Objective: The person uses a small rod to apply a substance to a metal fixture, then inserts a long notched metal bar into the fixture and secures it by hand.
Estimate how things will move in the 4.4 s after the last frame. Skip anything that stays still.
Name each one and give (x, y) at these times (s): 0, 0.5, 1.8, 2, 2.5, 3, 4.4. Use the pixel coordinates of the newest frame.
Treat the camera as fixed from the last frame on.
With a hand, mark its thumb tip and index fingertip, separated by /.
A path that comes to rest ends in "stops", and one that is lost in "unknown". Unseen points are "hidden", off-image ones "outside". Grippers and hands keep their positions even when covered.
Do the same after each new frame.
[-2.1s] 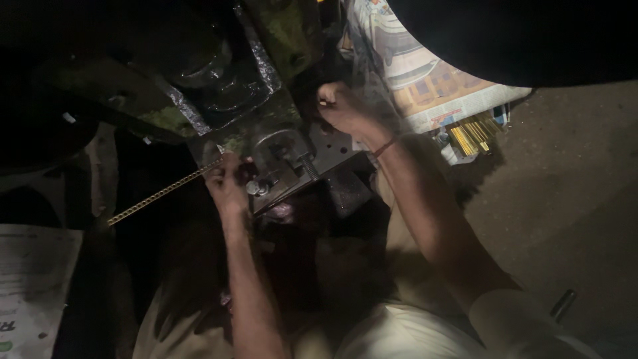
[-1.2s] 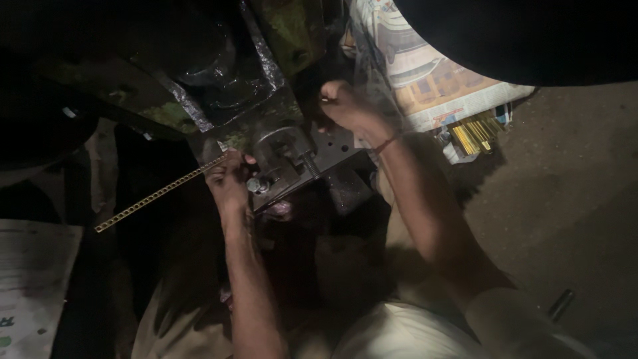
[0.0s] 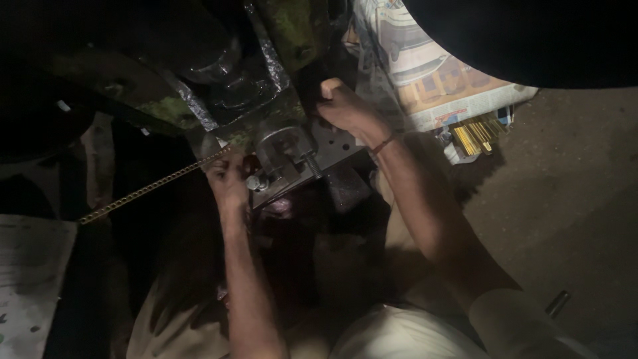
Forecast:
perforated brass strip: (177, 176) (168, 183) (201, 162) (197, 164) (195, 163) (143, 191) (162, 195)
flat brass strip: hidden hidden hidden hidden hidden (487, 160) (380, 75)
left hand: (239, 150)/(233, 150) (240, 146)/(247, 154) (231, 144)/(236, 150) (226, 144)/(232, 151) (230, 142)/(234, 143) (204, 150)/(218, 152) (198, 167)/(222, 177)
right hand: (322, 107)/(326, 101) (354, 89)/(355, 91) (485, 153)/(491, 147) (486, 155)/(487, 149) (484, 153)/(481, 156) (465, 225)/(456, 224) (361, 97)/(356, 90)

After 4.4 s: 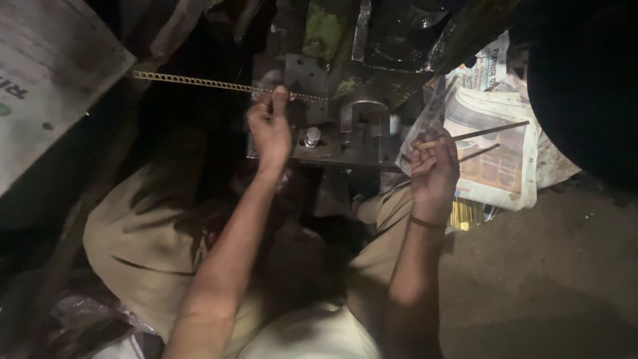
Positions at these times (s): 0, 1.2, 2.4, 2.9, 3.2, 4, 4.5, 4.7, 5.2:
perforated brass strip: (227, 86) (334, 145) hidden hidden hidden hidden hidden hidden hidden
flat brass strip: (471, 135) (527, 183) (470, 233) (446, 162) (443, 166) (450, 162) (449, 142) (452, 125) (454, 128)
left hand: (280, 89)/(287, 112) (366, 172)/(375, 175) (344, 238)/(343, 230) (284, 208)/(282, 196) (283, 201)/(281, 192) (273, 193)/(272, 185) (272, 191)/(271, 186) (274, 188)/(273, 181) (277, 157)/(274, 146)
right hand: (443, 139)/(441, 130) (485, 195)/(486, 180) (452, 228)/(446, 220) (456, 161)/(453, 151) (456, 165)/(451, 153) (459, 163)/(449, 153) (468, 141)/(458, 132) (473, 120)/(458, 114) (473, 120)/(464, 115)

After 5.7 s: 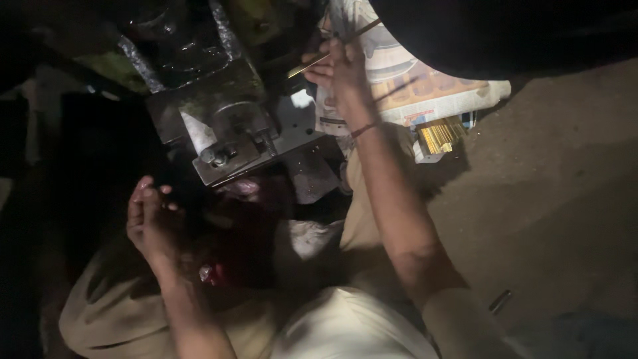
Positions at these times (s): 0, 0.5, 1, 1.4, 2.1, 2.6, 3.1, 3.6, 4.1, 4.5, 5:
flat brass strip: (332, 52) (334, 57) (332, 57) (329, 57) (337, 59) (339, 57) (339, 56) (340, 57) (337, 57) (323, 63) (312, 69)
left hand: (150, 188)/(148, 180) (146, 192)/(146, 182) (144, 196)/(145, 186) (132, 152)/(124, 143) (167, 124)/(159, 115) (168, 126)/(164, 119) stops
right hand: (337, 41)/(325, 50) (330, 49)/(322, 57) (323, 50)/(317, 56) (321, 53)/(315, 62) (325, 55)/(319, 64) (322, 56)/(318, 64) (326, 53)/(318, 63) (328, 52)/(322, 61) (328, 54)/(322, 62) (308, 71)/(314, 62) (294, 89)/(295, 71)

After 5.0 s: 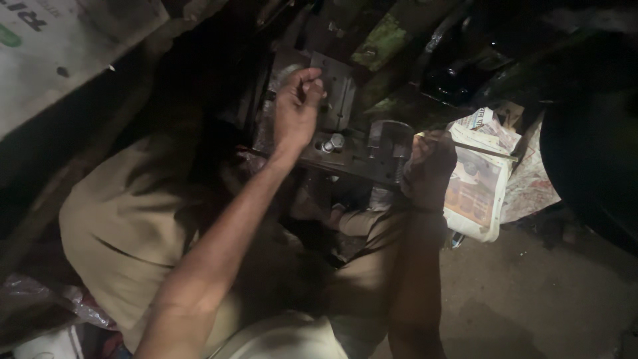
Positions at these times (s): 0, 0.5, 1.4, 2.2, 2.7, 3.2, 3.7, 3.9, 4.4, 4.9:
left hand: (319, 83)/(318, 70) (318, 82)/(318, 71) (318, 81)/(321, 75) (343, 103)/(340, 110) (347, 102)/(343, 106) (347, 103)/(345, 106) (355, 103)/(352, 103) (353, 103)/(350, 107) stops
right hand: (417, 139)/(433, 131) (420, 140)/(441, 128) (420, 136)/(433, 133) (446, 131)/(438, 130) (467, 132)/(448, 130) (474, 137)/(456, 136) (471, 139)/(455, 136) (473, 139)/(456, 136) (481, 144)/(465, 139) (477, 141)/(459, 138)

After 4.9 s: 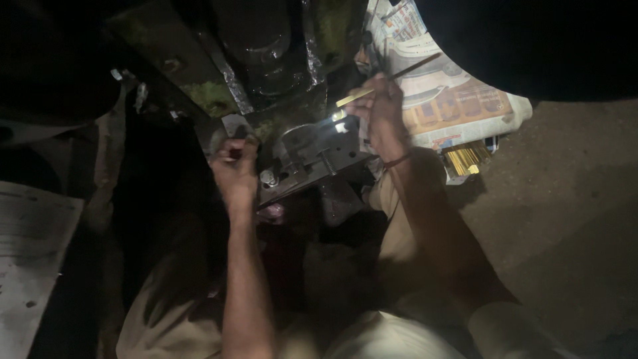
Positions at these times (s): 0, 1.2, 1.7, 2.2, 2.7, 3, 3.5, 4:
flat brass strip: (348, 100) (339, 103) (333, 104) (332, 108) stops
left hand: (251, 141)/(250, 147) (241, 147)/(242, 158) (236, 146)/(239, 156) (240, 147)/(249, 151) (237, 149)/(246, 157) (237, 150)/(245, 155) (235, 147)/(247, 158) (237, 148)/(252, 155)
right hand: (381, 74)/(368, 84) (374, 75)/(361, 85) (368, 77)/(359, 87) (367, 78)/(357, 89) (369, 76)/(359, 86) (367, 79)/(359, 87) (362, 80)/(353, 87) (362, 82)/(356, 89)

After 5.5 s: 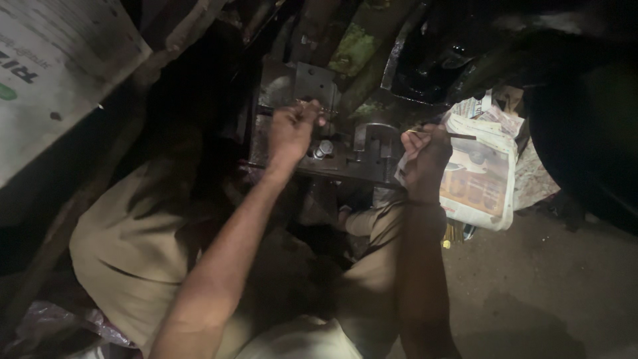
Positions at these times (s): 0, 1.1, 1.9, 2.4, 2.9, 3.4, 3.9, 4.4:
left hand: (316, 107)/(322, 123) (312, 105)/(318, 121) (317, 108)/(323, 124) (314, 106)/(320, 125) (317, 107)/(321, 127) (316, 106)/(323, 123) (311, 103)/(319, 113) (275, 129)/(258, 108)

